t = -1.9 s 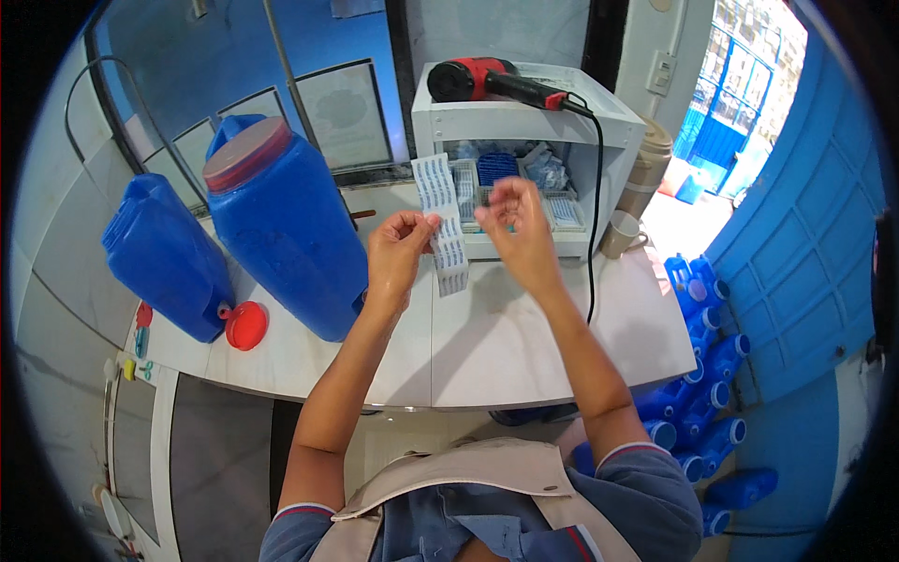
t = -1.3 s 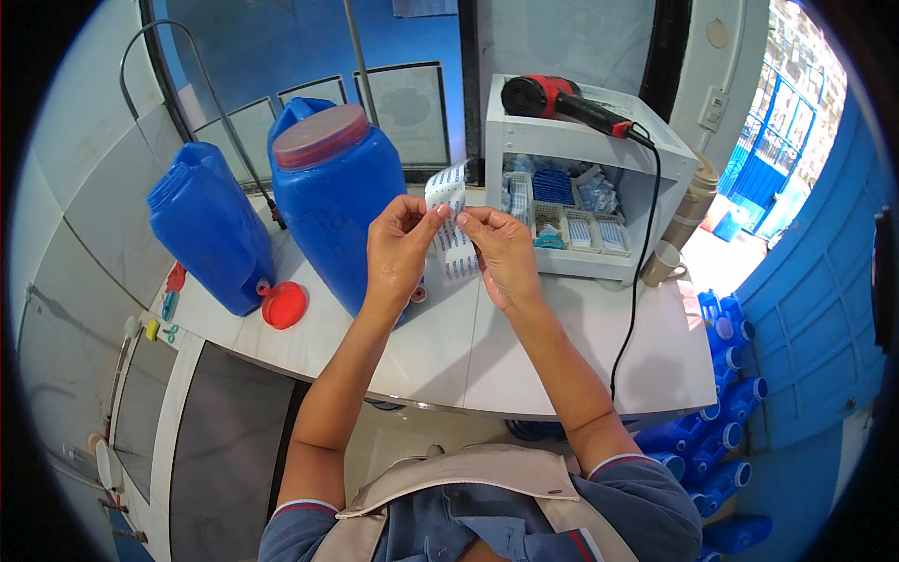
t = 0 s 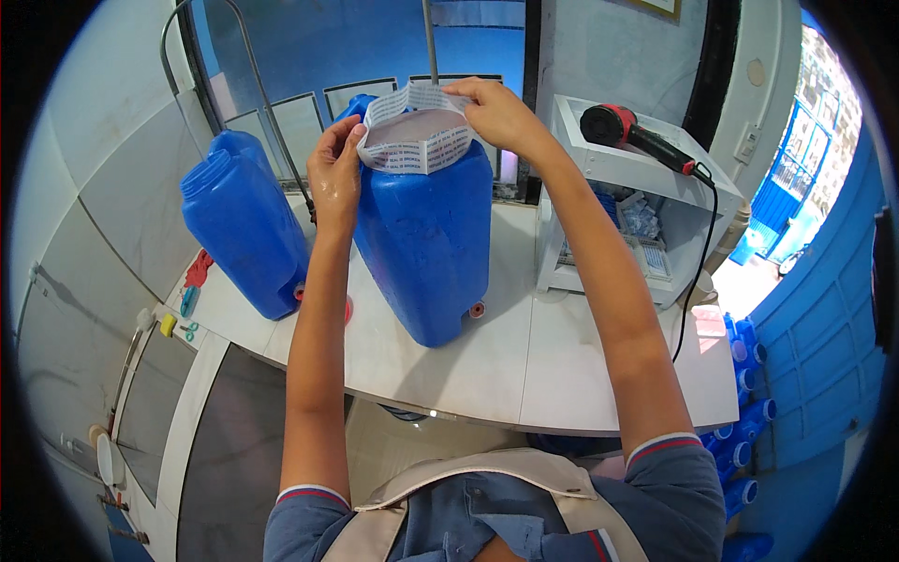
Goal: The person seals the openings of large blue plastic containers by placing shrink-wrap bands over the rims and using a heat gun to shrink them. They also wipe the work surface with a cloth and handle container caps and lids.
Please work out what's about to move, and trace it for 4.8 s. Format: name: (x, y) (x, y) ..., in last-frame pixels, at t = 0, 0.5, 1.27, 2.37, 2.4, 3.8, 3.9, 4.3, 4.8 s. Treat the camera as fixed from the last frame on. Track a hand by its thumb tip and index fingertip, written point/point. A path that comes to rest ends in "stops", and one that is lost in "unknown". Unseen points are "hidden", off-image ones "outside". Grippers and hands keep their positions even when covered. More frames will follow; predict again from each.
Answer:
red and black heat gun: (625, 129) (625, 129) (625, 129) (625, 129) (625, 129) (680, 119) (675, 146) (643, 184) (635, 116)
left hand: (361, 125)/(357, 117) (355, 134)/(357, 136) (385, 148)/(374, 142) (396, 164)/(366, 135) (398, 165)/(366, 137) (395, 167)/(348, 140) (398, 168)/(348, 149) (400, 165)/(359, 153) (406, 169)/(359, 154)
right hand: (471, 108)/(443, 89) (442, 93)/(432, 84) (433, 141)/(468, 75) (468, 85)/(454, 79) (472, 84)/(456, 77) (674, 148)/(664, 153) (674, 183)/(660, 184) (652, 231)/(630, 233) (648, 152)/(627, 170)

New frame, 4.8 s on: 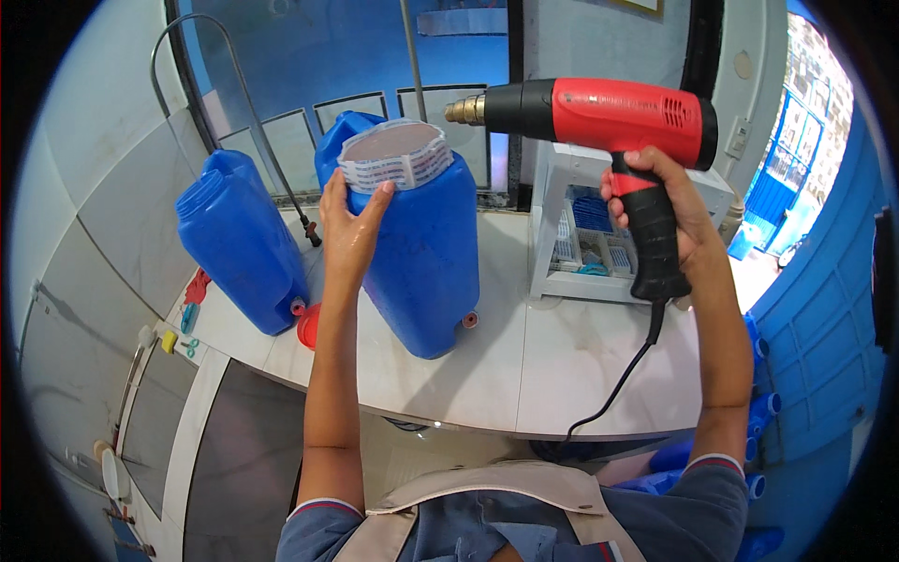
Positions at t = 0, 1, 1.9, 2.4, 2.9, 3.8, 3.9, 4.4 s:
red and black heat gun: (614, 118) (470, 39) (616, 79) (632, 149) (564, 290) (298, 53) (274, 53) (271, 52)
left hand: (388, 185)/(343, 171) (401, 185)/(346, 170) (390, 189)/(339, 175) (382, 189)/(333, 177) (316, 188)/(338, 170) (263, 209)/(288, 181) (273, 207)/(295, 181) (285, 198)/(302, 182)
right hand: (627, 154)/(608, 174) (508, 73)/(522, 94) (639, 118)/(629, 131) (644, 196)/(624, 207) (548, 359)/(549, 323) (358, 105)/(398, 92) (341, 92)/(384, 81) (326, 89)/(372, 65)

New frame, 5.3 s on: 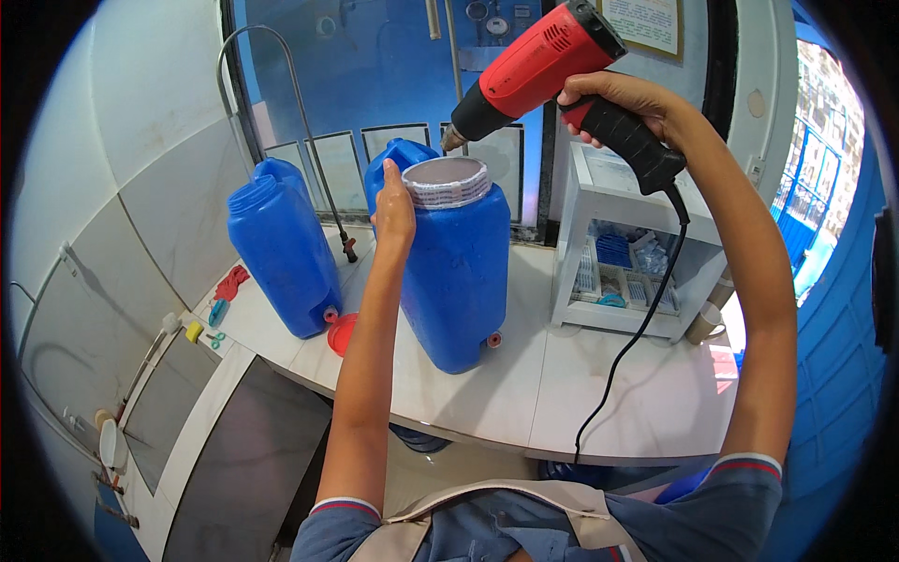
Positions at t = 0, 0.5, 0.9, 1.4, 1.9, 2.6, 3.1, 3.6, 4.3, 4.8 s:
large blue jerrycan with red lid: (452, 264) (452, 264) (452, 264) (452, 264) (452, 264) (452, 264) (452, 264) (437, 256) (445, 260) (434, 273)
large printed shrink band: (445, 184) (445, 184) (445, 184) (445, 184) (445, 184) (445, 184) (445, 184) (445, 184) (504, 166) (467, 158)
red and black heat gun: (548, 67) (620, 104) (605, 135) (613, 240) (620, 138) (670, 138) (639, 176) stops
left hand: (382, 162)/(397, 172) (383, 148)/(391, 163) (371, 148)/(381, 163) (317, 165)/(340, 155) (323, 173)/(343, 161) (487, 177)/(462, 155) (485, 175)/(463, 158) (374, 211)/(393, 212) (330, 273)/(350, 269) (358, 311)/(374, 300)
right hand: (561, 101)/(563, 106) (644, 136)/(635, 142) (620, 163)/(610, 172) (617, 296)/(602, 280) (629, 184)/(614, 191) (675, 169)/(678, 164) (649, 193)/(655, 184) (416, 224)/(449, 176) (522, 191)/(540, 157) (498, 165)/(505, 144)

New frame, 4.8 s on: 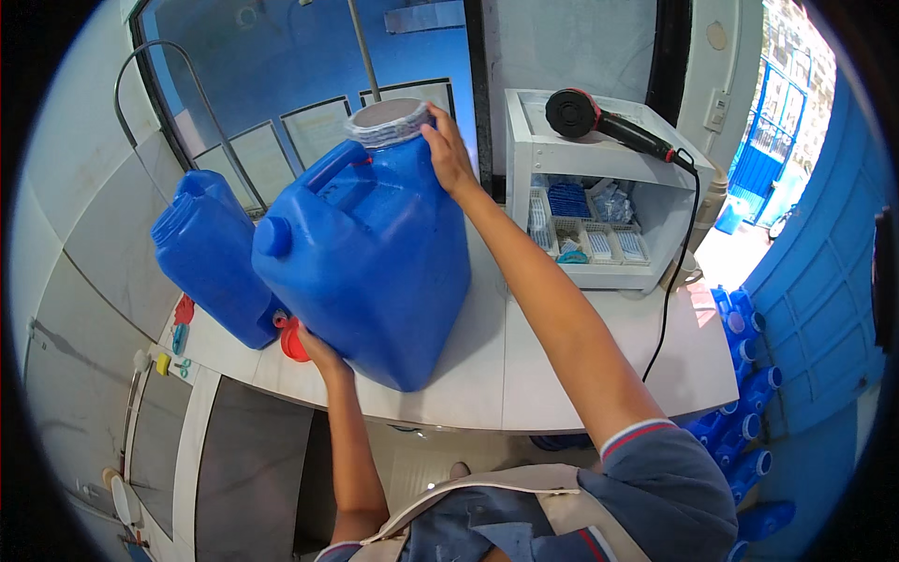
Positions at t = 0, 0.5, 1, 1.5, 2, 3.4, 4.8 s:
large blue jerrycan with red lid: (372, 256) (378, 281) (389, 281) stops
large printed shrink band: (389, 124) (344, 142) stops
small printed shrink band: hidden hidden hidden hidden (575, 213) (538, 325) (323, 262)
left hand: (298, 314)/(314, 298) (376, 393)/(346, 370) (560, 325)/(567, 298) (535, 325)/(539, 310) (557, 273)/(552, 269) (528, 325)/(521, 304) (327, 264)/(314, 261)
right hand: (420, 127)/(429, 102) (456, 205)/(442, 203) (599, 205)/(598, 201) (595, 204)/(595, 202) (584, 228)/(583, 212) (551, 322)/(555, 315) (553, 170)/(546, 157)

